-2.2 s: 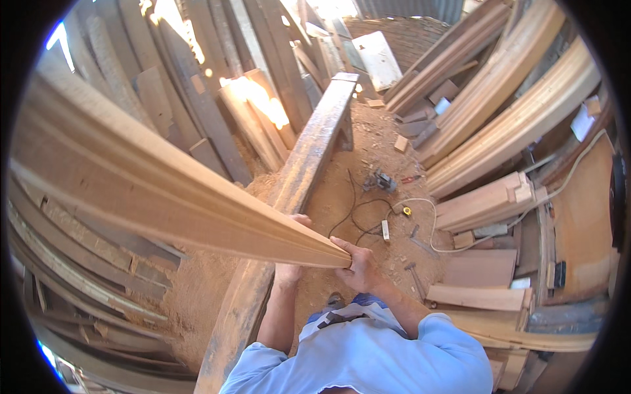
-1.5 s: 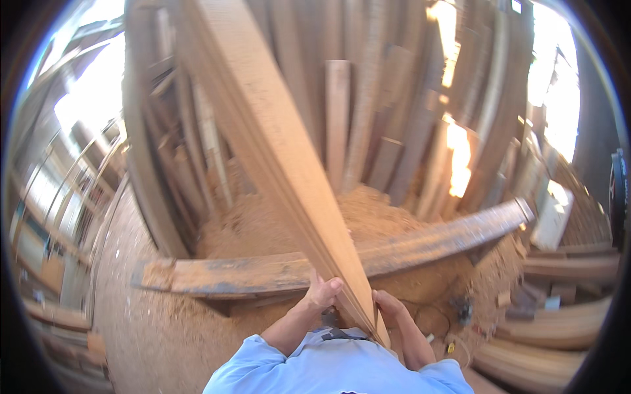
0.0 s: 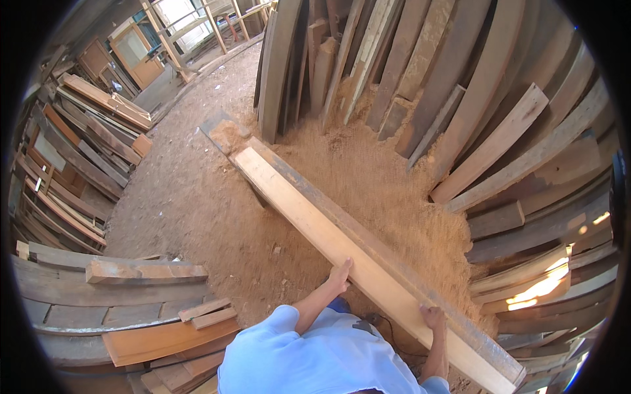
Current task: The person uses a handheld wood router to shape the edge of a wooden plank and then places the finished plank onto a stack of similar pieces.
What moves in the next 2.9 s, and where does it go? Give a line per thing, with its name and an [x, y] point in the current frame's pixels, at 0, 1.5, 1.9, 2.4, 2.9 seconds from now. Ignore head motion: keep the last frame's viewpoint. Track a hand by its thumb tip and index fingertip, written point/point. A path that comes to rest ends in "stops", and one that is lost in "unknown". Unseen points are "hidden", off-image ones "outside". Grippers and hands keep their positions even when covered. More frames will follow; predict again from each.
long light wooden plank: [363, 271] [418, 326] [421, 324] [460, 334] [460, 334]
left hand: [352, 258]/[348, 259] [378, 310]/[413, 294] [387, 317]/[419, 299] [434, 349]/[456, 342] [447, 346]/[471, 347]
right hand: [420, 306]/[427, 315] [443, 327]/[447, 328] [421, 360]/[422, 364] [408, 381]/[404, 382] [402, 379]/[399, 383]

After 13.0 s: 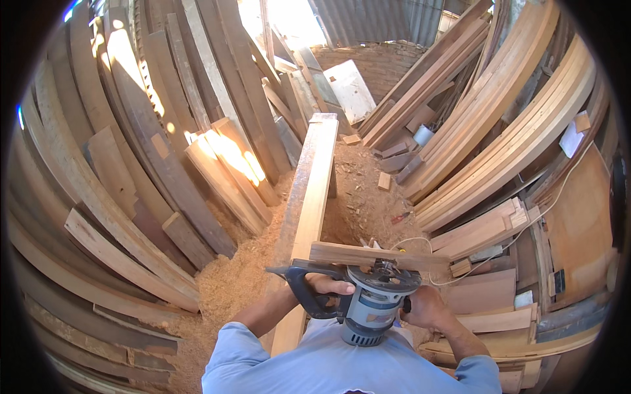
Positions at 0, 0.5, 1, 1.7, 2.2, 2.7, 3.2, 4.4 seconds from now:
grey handheld wood router: [373, 303] [374, 302] [381, 310] [412, 363] outside outside outside outside
right hand: [401, 314]/[405, 298] [402, 311]/[406, 298] [410, 317]/[413, 304] [440, 361]/[436, 351] outside/[399, 389] outside outside outside

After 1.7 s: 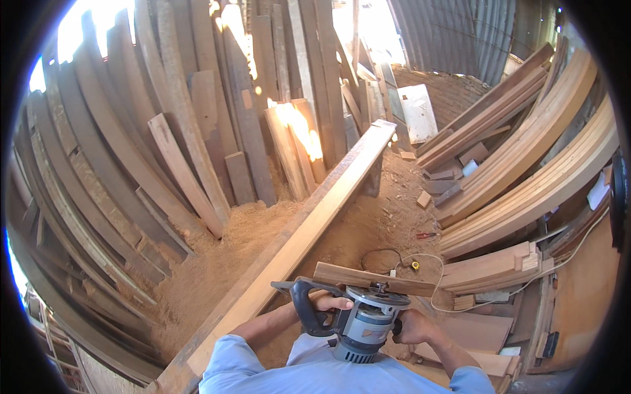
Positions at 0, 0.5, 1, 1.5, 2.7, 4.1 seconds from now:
grey handheld wood router: [367, 321] [308, 347] [280, 378] [301, 392] outside [350, 374]
left hand: [350, 304]/[356, 301] [285, 336]/[297, 329] [252, 367]/[268, 357] unknown
right hand: [394, 338]/[396, 329] [340, 356]/[345, 350] [310, 390]/[314, 385] outside outside/[355, 393] [346, 376]/[345, 375]

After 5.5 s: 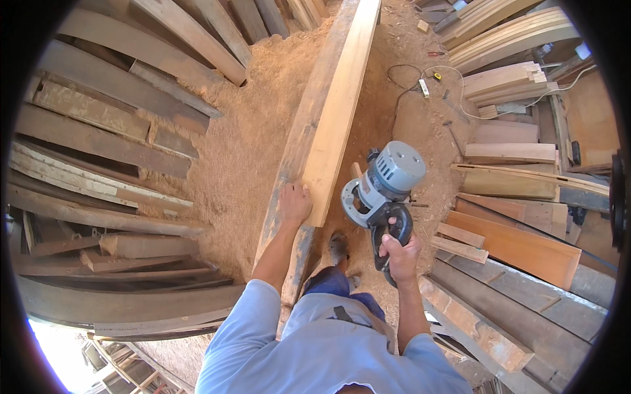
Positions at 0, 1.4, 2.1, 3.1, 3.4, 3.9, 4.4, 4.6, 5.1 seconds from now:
grey handheld wood router: [387, 181] [347, 204] [341, 207] [341, 182] [342, 177] [344, 165] [348, 155] [350, 150] [351, 132]
left hand: [306, 189]/[299, 184] [307, 180]/[304, 174] [305, 180]/[303, 175] [310, 180]/[302, 171] [310, 179]/[306, 177] stops
right hand: [385, 237]/[389, 222] [320, 249]/[329, 240] [313, 252]/[320, 247] [312, 229]/[320, 223] [315, 223]/[321, 219] [319, 210]/[324, 206] [321, 204]/[327, 201] [323, 197]/[329, 193] [328, 181]/[334, 175]

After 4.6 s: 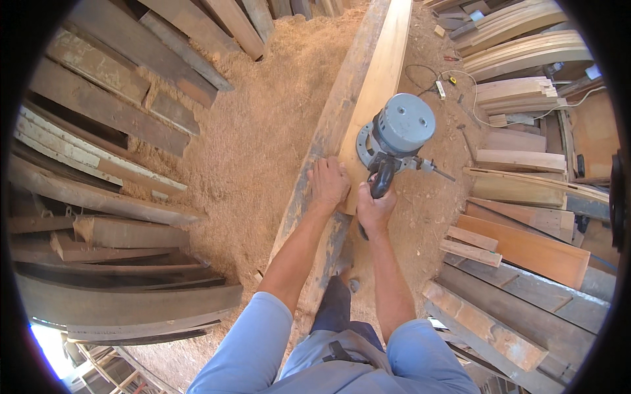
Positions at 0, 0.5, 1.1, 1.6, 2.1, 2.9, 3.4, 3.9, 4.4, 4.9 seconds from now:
grey handheld wood router: [399, 131] [402, 112] [405, 96] [405, 84] [407, 72] [411, 58] [413, 50] [413, 42] [414, 36] [416, 31]
left hand: [343, 166]/[335, 164] [342, 167]/[335, 163] [341, 167]/[334, 165] [338, 169]/[332, 166] [337, 172]/[331, 168] [338, 178]/[332, 174] [339, 181]/[334, 176] [339, 185]/[334, 179] [352, 152]/[343, 149] [357, 134]/[349, 134]
right hand: [364, 183]/[370, 180] [371, 165]/[376, 159] [376, 144]/[382, 138] [379, 128]/[386, 119] [383, 112]/[391, 104] [389, 94]/[396, 89] [393, 83]/[398, 83] [396, 73]/[400, 73] [397, 65]/[401, 64] [400, 59]/[403, 59]

